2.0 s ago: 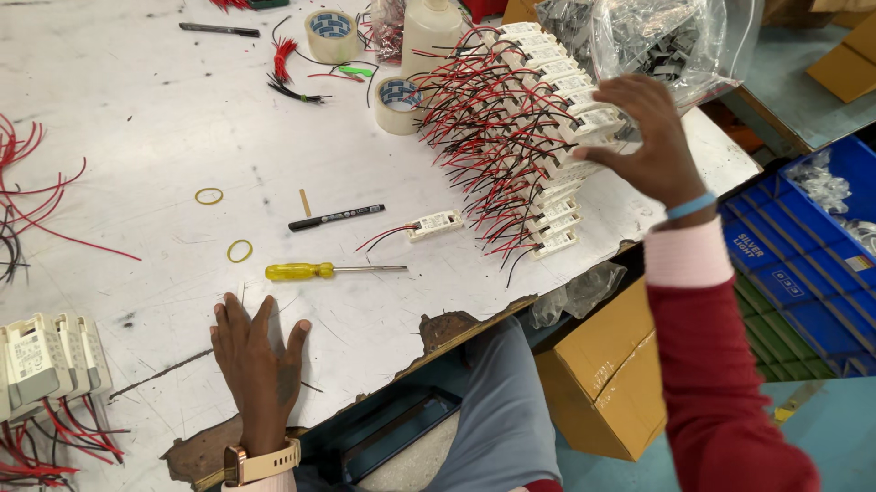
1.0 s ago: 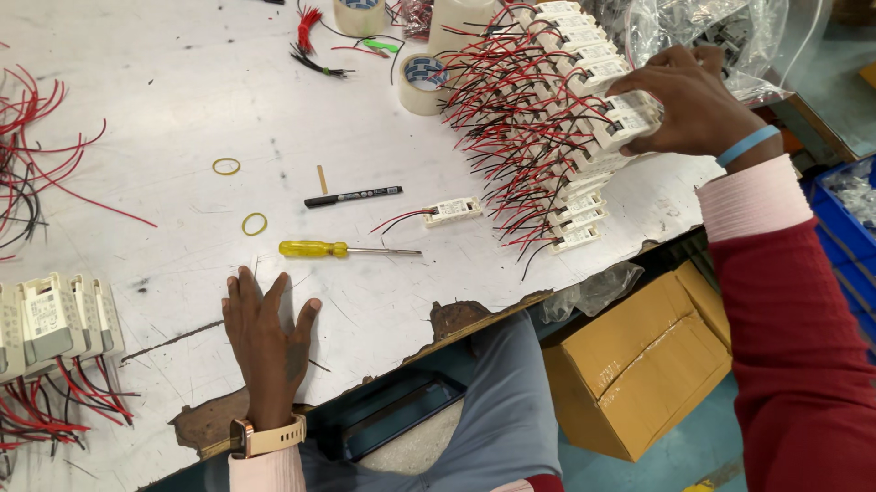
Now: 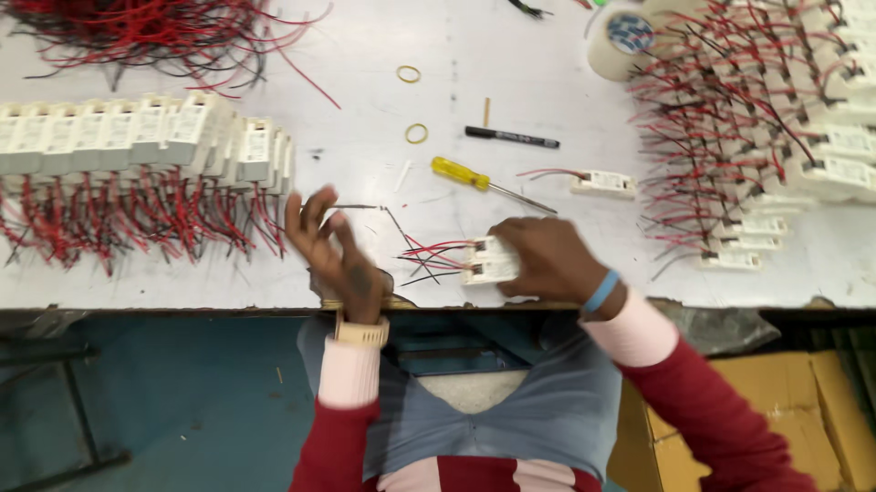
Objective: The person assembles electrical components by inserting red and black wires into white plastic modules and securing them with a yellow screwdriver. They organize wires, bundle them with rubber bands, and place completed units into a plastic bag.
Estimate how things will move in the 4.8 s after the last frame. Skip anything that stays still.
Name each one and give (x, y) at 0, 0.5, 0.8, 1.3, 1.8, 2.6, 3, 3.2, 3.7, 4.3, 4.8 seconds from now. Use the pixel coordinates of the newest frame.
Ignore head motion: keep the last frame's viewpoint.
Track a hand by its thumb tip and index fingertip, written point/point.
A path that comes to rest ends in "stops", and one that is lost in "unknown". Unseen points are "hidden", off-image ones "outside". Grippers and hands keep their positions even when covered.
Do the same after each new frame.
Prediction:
bunch of four white wired modules: (493, 260) (480, 240) (481, 237) (485, 235) (475, 231) (501, 237) stops
yellow screwdriver: (486, 183) (481, 175) (491, 177) (505, 174) stops
left hand: (340, 218)/(295, 199) (450, 305)/(446, 290) (475, 287)/(470, 270) (480, 274)/(467, 252) (487, 271)/(458, 221) (386, 220)/(379, 213) (388, 225)/(384, 215) (391, 226)/(388, 217) (387, 222)/(382, 217) (388, 220)/(383, 218) (405, 215)/(400, 211)
right hand: (504, 286)/(495, 231) (468, 251)/(474, 189) (475, 239)/(473, 190) (498, 233)/(500, 192) (489, 246)/(501, 195) outside outside outside outside outside outside

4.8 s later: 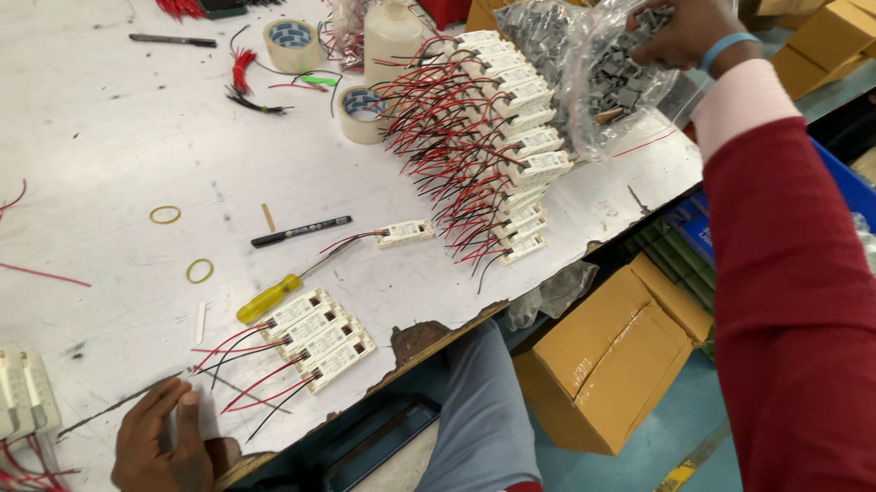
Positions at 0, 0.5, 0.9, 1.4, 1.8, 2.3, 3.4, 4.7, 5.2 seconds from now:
clear plastic bag of gray caps: (623, 75) hidden hidden hidden (625, 85) (632, 50) (587, 47) (584, 56) (605, 39)
handful of gray plastic caps: (649, 25) (381, 201) (141, 311) (158, 334) stops
left hand: (194, 398)/(186, 396) (164, 427)/(155, 417) (103, 443)/(97, 424) (128, 444)/(117, 428) (170, 423)/(162, 420) (180, 408)/(173, 407) (183, 420)/(177, 414) (164, 424)/(158, 417) (162, 420)/(159, 415)
right hand: (635, 61)/(641, 25) (335, 266)/(301, 231) (111, 365)/(66, 346) (479, 148)/(466, 134) (613, 167)/(616, 133) (683, 28)/(690, 18) (575, 45)/(583, 21) (572, 62)/(576, 44) outside

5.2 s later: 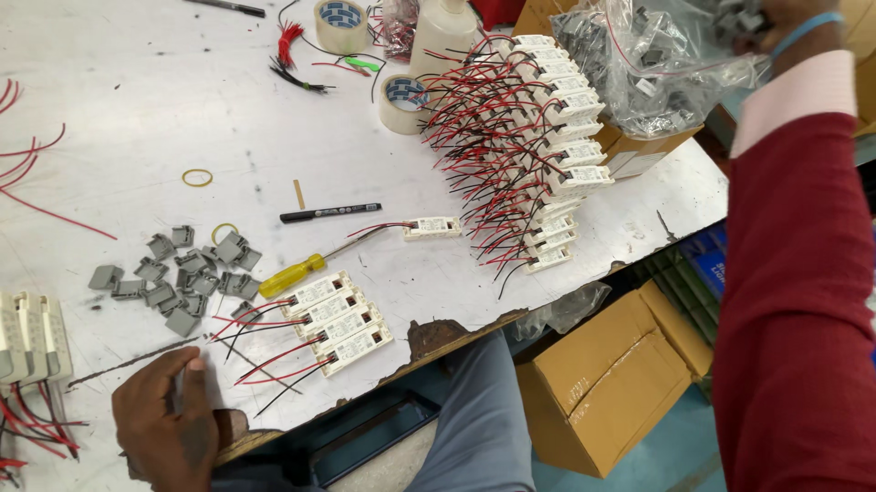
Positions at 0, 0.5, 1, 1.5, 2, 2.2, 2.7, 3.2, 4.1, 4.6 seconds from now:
bunch of four white wired modules: (338, 324) (338, 324) (338, 324) (338, 324) (338, 324) (338, 324) (338, 324) (338, 324) (364, 358) (365, 358)
handful of gray plastic caps: (739, 21) (488, 134) (113, 304) (151, 322) stops
small gray plastic cap: hidden hidden hidden hidden (311, 261) (286, 262) (277, 257) (306, 328) (298, 340) (300, 346)
left hand: (200, 366)/(198, 360) (195, 389)/(188, 380) (169, 396)/(145, 380) (189, 387)/(158, 373) (178, 399)/(159, 385) (185, 397)/(167, 383) (186, 403)/(176, 389) (279, 360)/(275, 351) (287, 359)/(281, 353) (289, 361)/(282, 354)

